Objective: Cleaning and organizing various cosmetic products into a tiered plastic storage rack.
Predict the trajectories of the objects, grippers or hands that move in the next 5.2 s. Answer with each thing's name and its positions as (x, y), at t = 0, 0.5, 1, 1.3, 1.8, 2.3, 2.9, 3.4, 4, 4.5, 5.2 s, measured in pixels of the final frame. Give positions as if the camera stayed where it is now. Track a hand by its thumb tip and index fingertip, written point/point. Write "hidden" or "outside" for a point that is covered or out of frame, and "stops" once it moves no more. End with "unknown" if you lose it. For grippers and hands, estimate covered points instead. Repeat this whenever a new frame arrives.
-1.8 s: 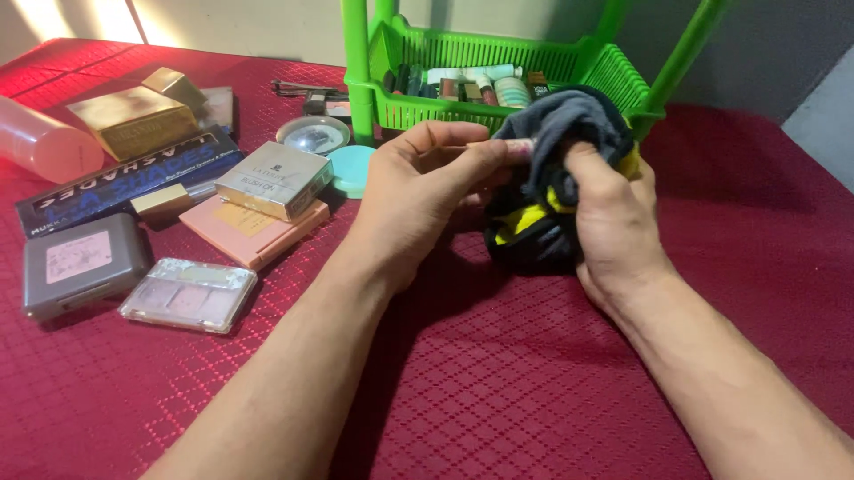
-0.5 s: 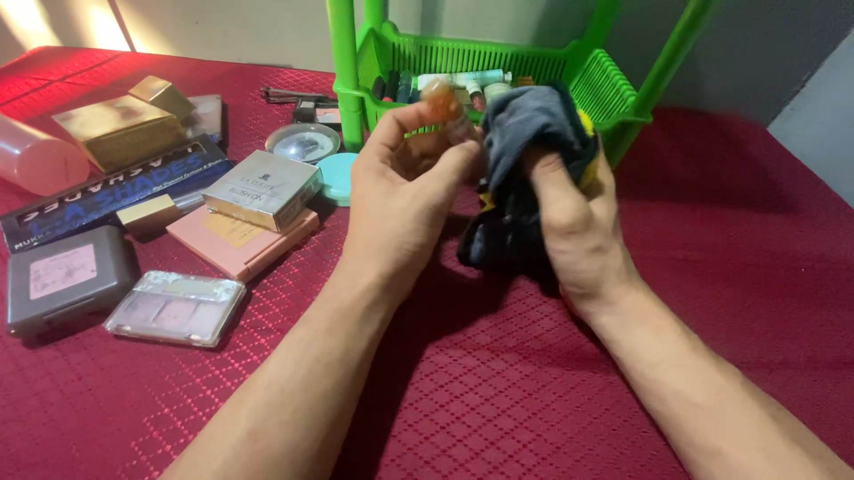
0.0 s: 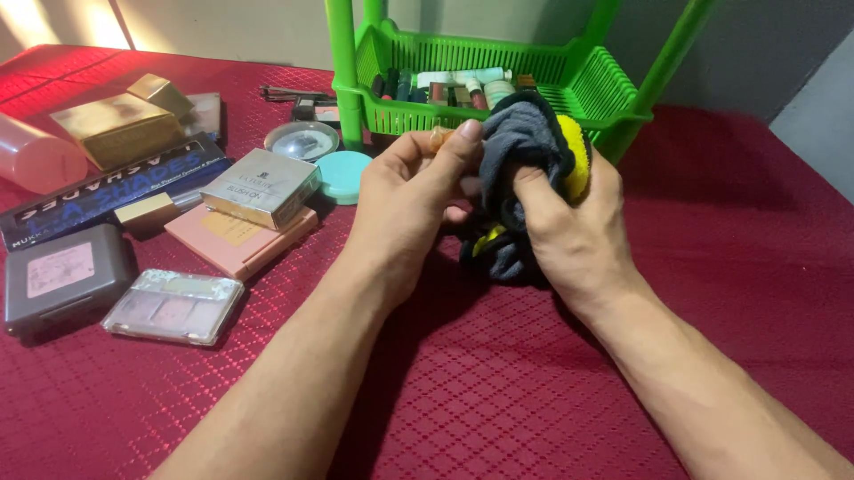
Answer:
small orange cosmetic tube: (446, 139) (476, 135) (471, 155) (471, 165) (470, 161) (466, 135) (479, 147) (492, 154) (489, 136) (487, 120) (465, 135)
left hand: (465, 129)/(466, 144) (436, 116)/(442, 125) (441, 135)/(452, 133) (448, 140)/(465, 141) (448, 137)/(463, 135) (452, 132)/(439, 115) (488, 155)/(485, 122) (482, 169)/(488, 126) (507, 181)/(498, 140) (471, 141)/(489, 113) (441, 114)/(476, 99)
right hand: (516, 153)/(509, 145) (530, 136)/(478, 134) (506, 162)/(472, 152) (501, 175)/(468, 162) (500, 172)/(467, 160) (536, 144)/(510, 131) (522, 152)/(508, 139) (553, 127)/(520, 125) (512, 160)/(500, 148) (495, 166)/(495, 125) (519, 155)/(520, 139)

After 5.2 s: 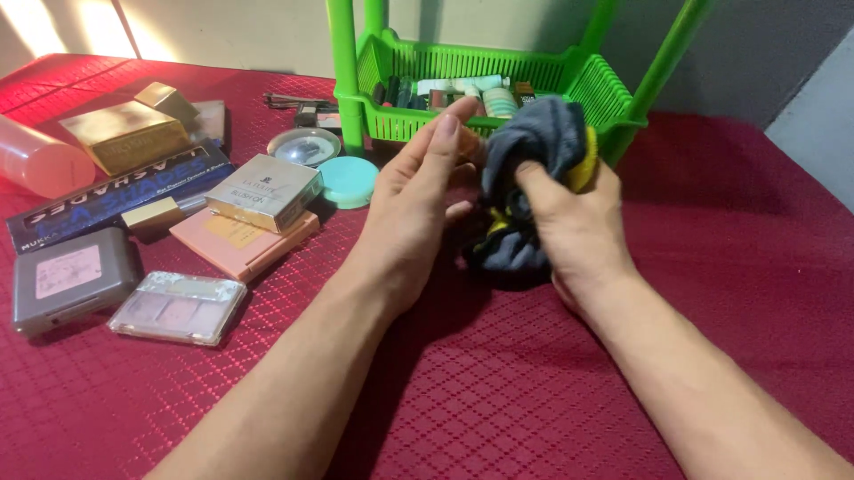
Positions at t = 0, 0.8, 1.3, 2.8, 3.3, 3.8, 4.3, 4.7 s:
small orange cosmetic tube: (468, 141) (470, 145) (484, 157) (482, 152) (514, 154) (489, 142) (484, 143) (491, 160)
gray and yellow cloth: (528, 184) (530, 185) (539, 187) (537, 187) (548, 191) (546, 191) (537, 188) (547, 194)
left hand: (445, 121)/(479, 106) (450, 138)/(458, 127) (462, 149)/(464, 144) (466, 152)/(448, 135) (508, 178)/(512, 154) (491, 173)/(488, 131) (470, 133)/(482, 127) (482, 149)/(494, 134)
right hand: (522, 161)/(523, 145) (514, 162)/(514, 147) (533, 158)/(523, 147) (518, 163)/(506, 147) (557, 138)/(532, 138) (556, 147)/(537, 145) (523, 160)/(517, 152) (547, 153)/(530, 151)

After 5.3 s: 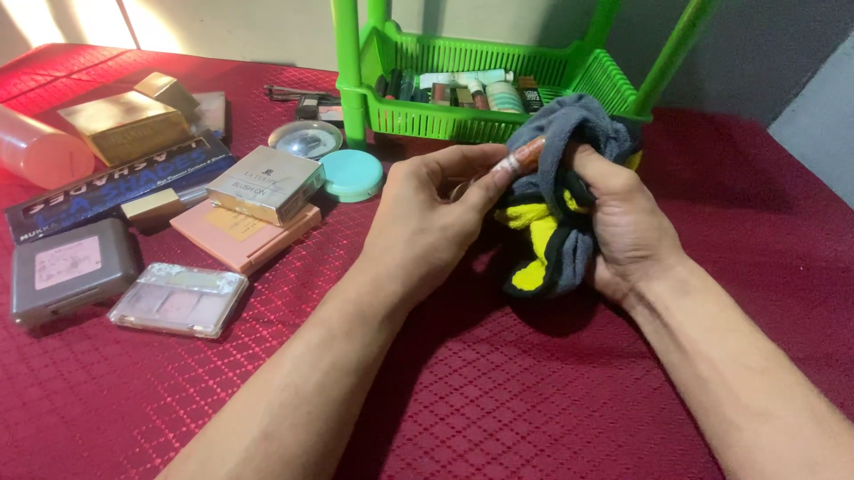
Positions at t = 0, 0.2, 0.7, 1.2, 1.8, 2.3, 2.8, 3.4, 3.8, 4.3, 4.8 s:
small orange cosmetic tube: (511, 165) (508, 162) (426, 121) (454, 132) (468, 144) (470, 146) (460, 130) (474, 180) (485, 163) (495, 168) (506, 174)
gray and yellow cloth: (560, 193) (556, 192) (514, 192) (525, 200) (531, 197) (531, 198) (535, 195) (538, 201) (538, 192) (540, 189) (553, 199)
left hand: (512, 171)/(510, 161) (504, 178)/(508, 153) (447, 127)/(438, 117) (470, 139)/(473, 134) (480, 157)/(467, 127) (483, 162)/(468, 131) (489, 151)/(471, 119) (480, 188)/(492, 154) (490, 183)/(479, 150) (502, 186)/(501, 168) (502, 195)/(497, 164)
right hand: (559, 135)/(520, 148) (553, 136)/(521, 148) (497, 189)/(489, 155) (506, 162)/(495, 164) (520, 168)/(508, 156) (517, 167)/(505, 161) (526, 160)/(514, 151) (530, 155)/(510, 156) (530, 160)/(515, 151) (532, 155)/(525, 152) (553, 143)/(525, 156)

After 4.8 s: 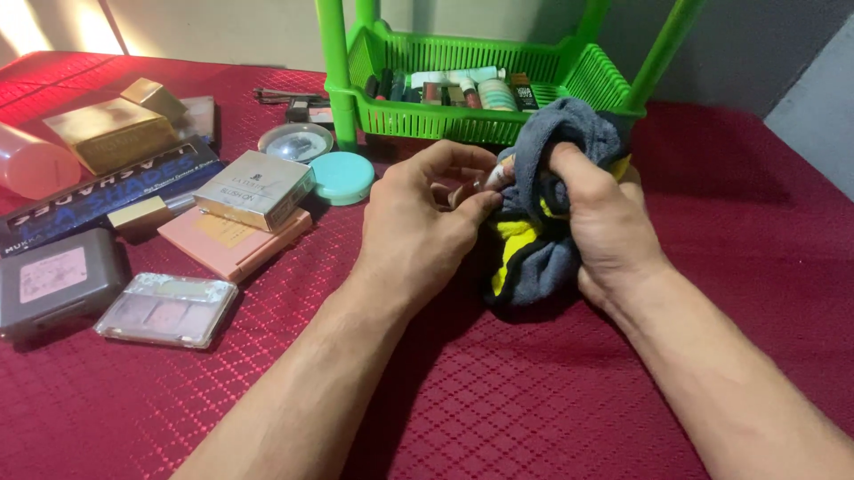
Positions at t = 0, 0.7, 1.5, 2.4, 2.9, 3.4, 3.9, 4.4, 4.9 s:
small orange cosmetic tube: (500, 175) (480, 175) (472, 166) (384, 88) (455, 105) (557, 15) hidden hidden hidden
gray and yellow cloth: (548, 200) (539, 173) (538, 190) (504, 181) (509, 187) stops
left hand: (497, 196)/(492, 165) (493, 186)/(486, 157) (492, 168)/(464, 148) (393, 71)/(364, 62) (469, 81)/(453, 84) (408, 94)/(447, 122) (403, 104)/(461, 134) (410, 113)/(458, 137) (409, 116)/(455, 138)
right hand: (547, 143)/(520, 156) (519, 154)/(504, 154) (530, 153)/(509, 149) (480, 225)/(544, 142) (501, 139)/(493, 113) (561, 27)/(561, 22) (544, 84)/(565, 72) (514, 73)/(551, 83) (475, 80)/(491, 68)

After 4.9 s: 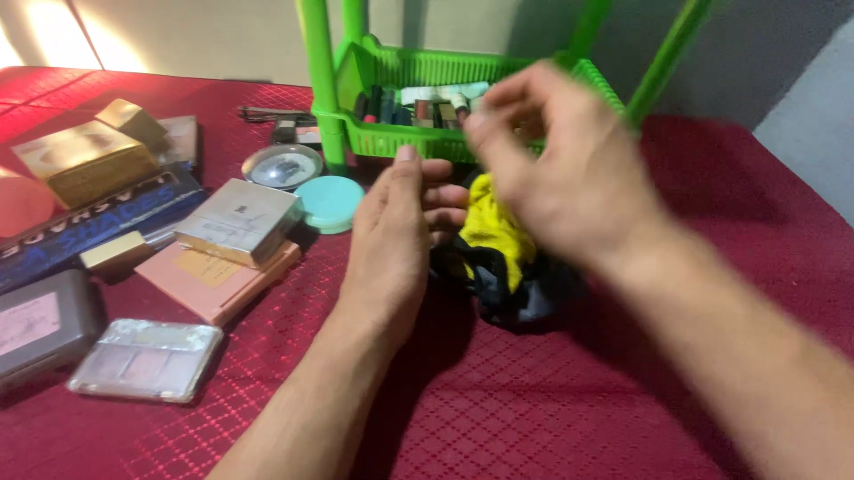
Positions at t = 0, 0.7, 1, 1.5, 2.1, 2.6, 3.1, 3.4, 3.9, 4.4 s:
gray and yellow cloth: (504, 256) (504, 256) (504, 256) (504, 256) (504, 256) (504, 256) (504, 256) (504, 256) (498, 229) (516, 233)
silver cosmetic box: (239, 223) (239, 223) (239, 223) (239, 223) (239, 223) (239, 223) (239, 223) (239, 223) (264, 155) (426, 201)
left hand: (406, 154)/(453, 172) (459, 185)/(462, 177) (459, 185)/(462, 177) (461, 188)/(464, 178) (456, 187)/(462, 178) (460, 189)/(464, 178) (282, 121)/(251, 95) (280, 170)/(224, 208) (300, 200)/(217, 125) (468, 241)/(415, 161)
right hand: (474, 121)/(490, 107) (476, 187)/(481, 179) (474, 188)/(479, 182) (473, 188)/(479, 182) (469, 191)/(477, 187) (472, 192)/(477, 187) (481, 188)/(487, 179) (476, 192)/(482, 185) (464, 208)/(482, 164) (487, 184)/(493, 143)

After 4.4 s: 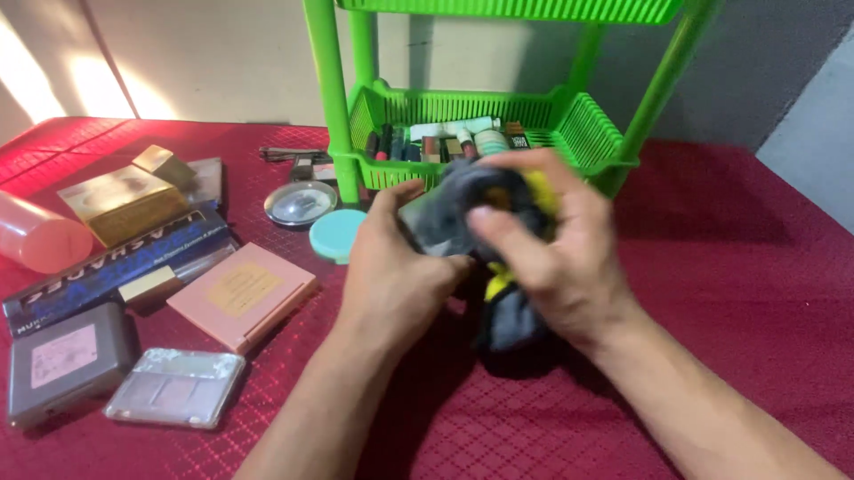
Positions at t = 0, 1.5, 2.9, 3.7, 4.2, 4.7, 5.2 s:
gray and yellow cloth: (507, 253) (521, 236) (536, 232) (518, 235) (495, 252) (514, 249) (494, 257)
silver cosmetic box: (431, 221) (472, 208) (478, 177) (449, 197) (416, 206) (454, 213) (463, 234)
left hand: (472, 259)/(421, 184) (477, 230)/(489, 193) (434, 170)/(452, 158) (356, 164)/(469, 161) (353, 155)/(423, 147) (423, 166)/(444, 159) (435, 168)/(500, 180)
right hand: (487, 206)/(493, 167) (507, 185)/(498, 170) (547, 161)/(542, 146) (525, 166)/(518, 169) (464, 210)/(475, 167) (501, 181)/(520, 149) (469, 210)/(475, 196)

